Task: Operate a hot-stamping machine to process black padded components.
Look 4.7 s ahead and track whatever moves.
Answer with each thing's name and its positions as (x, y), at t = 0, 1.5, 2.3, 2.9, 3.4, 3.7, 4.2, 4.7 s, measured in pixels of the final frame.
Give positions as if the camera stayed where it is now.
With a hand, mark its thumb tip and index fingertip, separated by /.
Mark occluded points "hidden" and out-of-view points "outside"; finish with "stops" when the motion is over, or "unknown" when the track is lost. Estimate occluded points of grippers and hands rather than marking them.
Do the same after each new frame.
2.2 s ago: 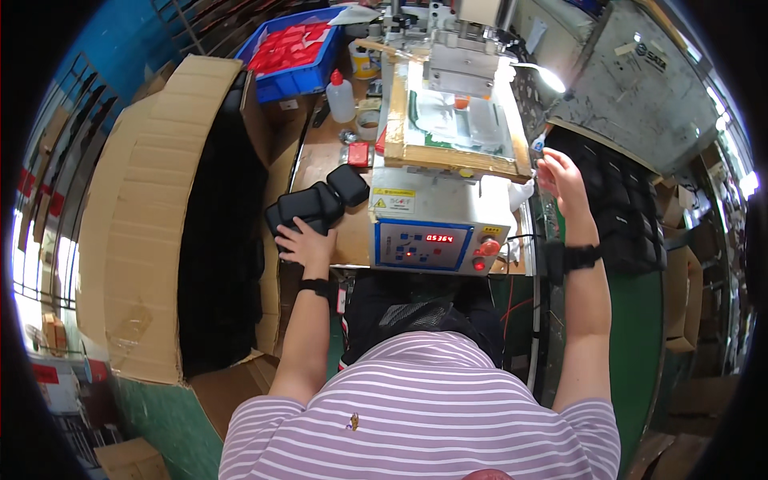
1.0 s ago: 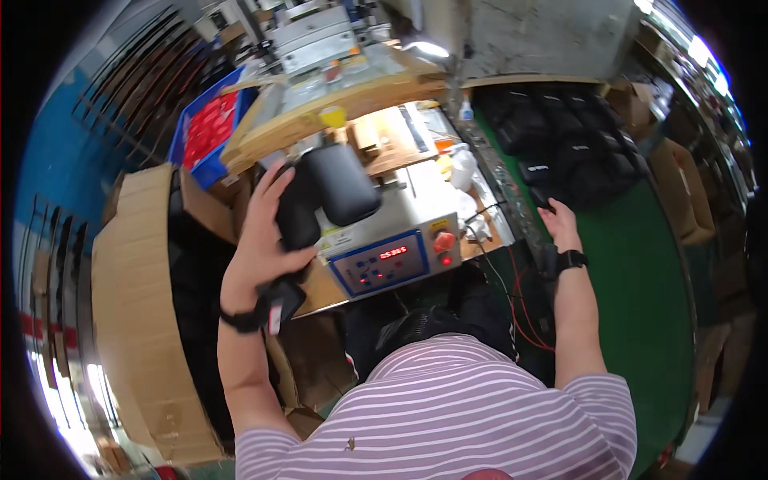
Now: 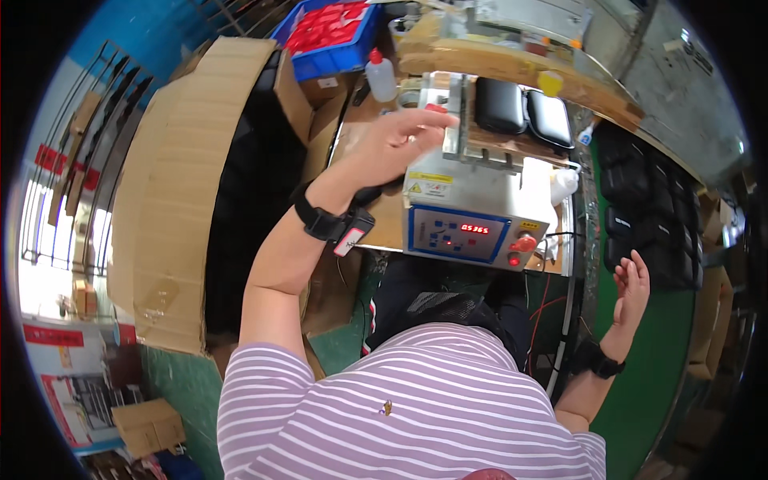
black padded zip case: (523, 113) (527, 122) (622, 238) (620, 236) (620, 236) (620, 236) (620, 236) hidden
black padded zip case: hidden (377, 180) (379, 151) (511, 123) (526, 117) (525, 113) hidden hidden
black padded zip case: hidden hidden (378, 186) (378, 186) (378, 186) (378, 186) (379, 173) (361, 161)
left hand: (441, 137)/(452, 124) (375, 166)/(378, 156) (341, 131)/(343, 105) (489, 79)/(482, 73) (512, 130)/(512, 106) (390, 138)/(390, 126) (388, 203)/(368, 168) (360, 195)/(337, 140)
right hand: (631, 264)/(632, 252) (557, 121)/(564, 117) (618, 258)/(621, 257) (634, 289)/(643, 289) (631, 268)/(636, 260) (638, 278)/(641, 268) (627, 240)/(629, 229) (577, 144)/(574, 138)

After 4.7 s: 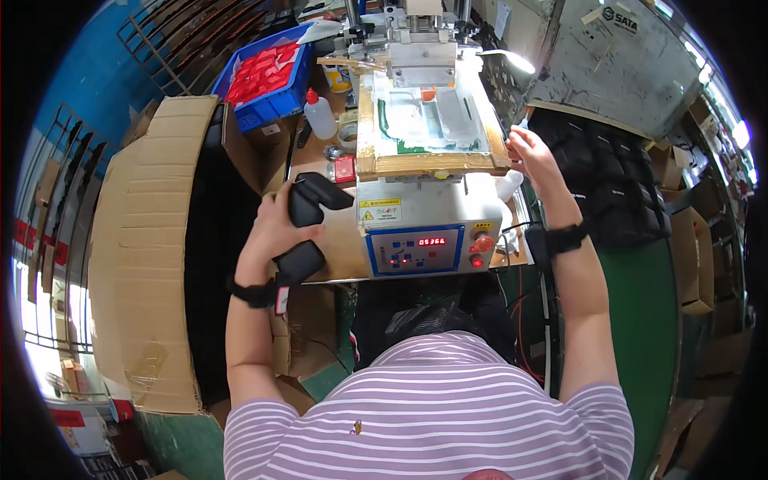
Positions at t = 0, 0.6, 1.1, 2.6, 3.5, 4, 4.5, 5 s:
black padded zip case: hidden (520, 159) (579, 207) (579, 207) (579, 207) hidden hidden hidden
black padded zip case: (312, 199) (318, 190) (423, 132) hidden (456, 125) (588, 208) (582, 209) (582, 209)
black padded zip case: (299, 260) (299, 260) (299, 260) (313, 235) (324, 239) (317, 178) (448, 122) (460, 125)
left hand: (318, 231)/(287, 183) (313, 238)/(289, 163) (397, 173)/(393, 95) (340, 245)/(307, 241) (312, 233)/(297, 214) (289, 181)/(277, 154) (434, 104)/(427, 84) (451, 117)/(420, 97)
right hand: (512, 137)/(509, 132) (559, 172)/(562, 152) (583, 232)/(584, 232) (569, 221)/(566, 211) (488, 120)/(498, 104) (597, 224)/(602, 218) (596, 232)/(610, 239) (599, 229)/(607, 225)

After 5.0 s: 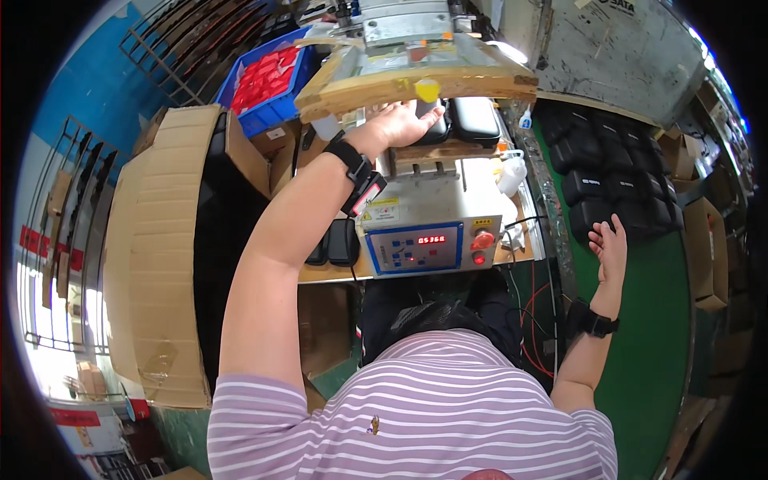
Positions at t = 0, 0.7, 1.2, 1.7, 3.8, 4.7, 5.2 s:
black padded zip case: (454, 121) hidden hidden (438, 133) (586, 198) stops
black padded zip case: (330, 242) (331, 240) (327, 235) (310, 204) (481, 120) (455, 120) (438, 121)
left hand: (443, 113)/(414, 95) (323, 233)/(303, 219) (317, 234)/(291, 224) (290, 210)/(275, 192) (282, 264)/(264, 258) (279, 278)/(268, 277) (277, 269)/(281, 274)
right hand: (605, 223)/(614, 218) (592, 215)/(593, 203) (525, 149)/(525, 138) (478, 112)/(487, 90) (612, 215)/(608, 205) (502, 131)/(494, 124) (470, 106)/(478, 89)

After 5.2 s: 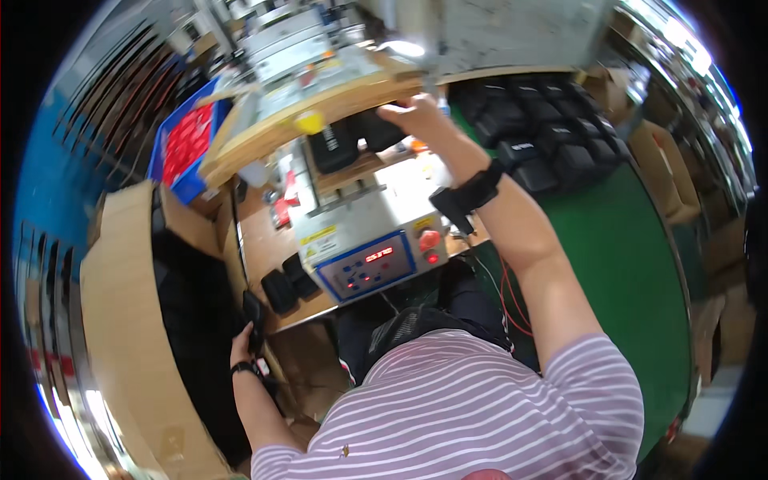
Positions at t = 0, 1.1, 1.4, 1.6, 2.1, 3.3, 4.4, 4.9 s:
black padded zip case: (356, 137) (529, 166) (529, 166) (529, 166) (529, 166) (529, 166) hidden hidden
black padded zip case: (290, 283) (290, 283) (290, 283) (290, 283) (291, 282) (272, 272) (260, 235) (362, 142)
black padded zip case: (253, 319) (327, 155) (369, 138) (369, 137) (371, 124) hidden (529, 164) (533, 166)
left hand: (250, 323)/(256, 327) (306, 146)/(290, 123) (359, 119)/(337, 109) (354, 131)/(328, 122) (280, 269)/(267, 252) (270, 297)/(261, 294) (206, 243)/(211, 229) (303, 147)/(292, 137)
right hand: (381, 114)/(386, 94) (559, 189)/(583, 188) (573, 195)/(587, 190) (564, 191)/(574, 181) (557, 187)/(558, 176) (425, 126)/(423, 117) (547, 187)/(555, 183) (571, 206)/(576, 198)

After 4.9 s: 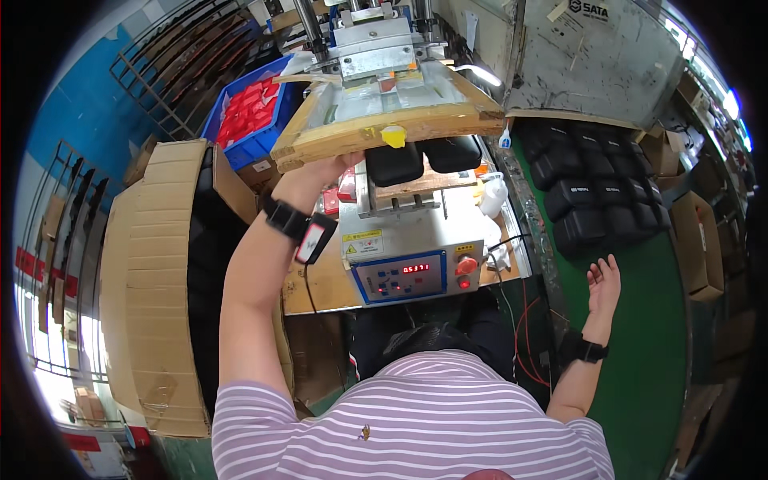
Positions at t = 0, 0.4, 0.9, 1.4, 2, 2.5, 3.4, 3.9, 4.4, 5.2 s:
black padded zip case: (422, 158) (428, 161) (432, 146) (435, 162) (435, 162) (435, 162) (433, 154) (573, 214) (570, 208) (570, 208)
black padded zip case: hidden hidden hidden hidden (263, 336) (254, 283) (252, 253) (257, 251) (341, 257) (432, 152)
left hand: (365, 150)/(356, 138) (419, 160)/(404, 137) (435, 160)/(416, 125) (313, 271)/(317, 268) (277, 355)/(268, 349) (244, 295)/(243, 292) (236, 271)/(236, 265) (236, 274)/(237, 264) (280, 242)/(301, 231) (412, 159)/(396, 138)
right hand: (603, 262)/(609, 255) (604, 270)/(610, 261) (584, 247)/(585, 234) (589, 253)/(589, 240) (557, 228)/(555, 216) (477, 162)/(473, 146) (459, 146)/(466, 119) (592, 225)/(594, 224) (515, 206)/(513, 181) (452, 110)/(452, 92)

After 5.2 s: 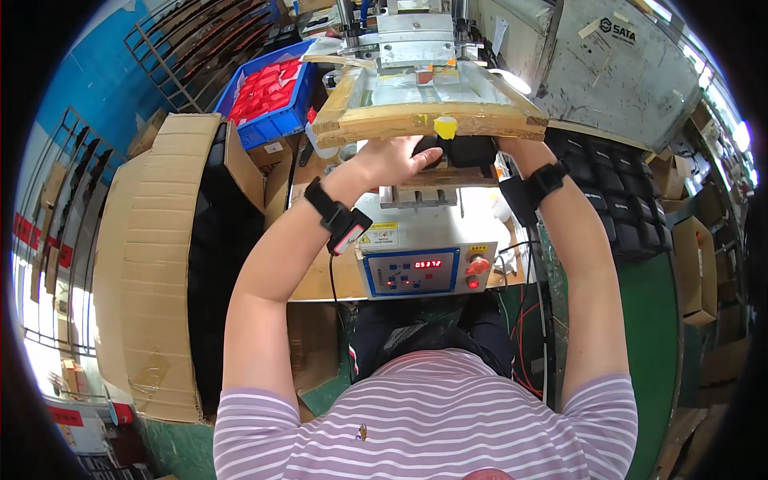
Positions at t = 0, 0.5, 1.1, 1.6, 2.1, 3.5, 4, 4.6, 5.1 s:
black padded zip case: (454, 150) (464, 148) (459, 133) hidden hidden (573, 222) (594, 327) (597, 333) (597, 333)
black padded zip case: hidden hidden hidden (251, 349) (245, 334) (326, 249) (333, 212) (455, 152) (448, 144)
left hand: (440, 153)/(423, 131) (468, 176)/(444, 127) (290, 343)/(268, 329) (258, 374)/(247, 360) (245, 334)/(238, 327) (329, 257)/(320, 243) (330, 251)/(302, 185) (450, 170)/(434, 131) (330, 217)/(332, 197)
right hand: (480, 111)/(482, 93) (490, 111)/(491, 94) (561, 207)/(555, 194) (560, 222)/(554, 208) (577, 233)/(571, 221) (604, 251)/(611, 229) (612, 307)/(624, 299) (590, 296)/(591, 284) (583, 276)/(581, 266)

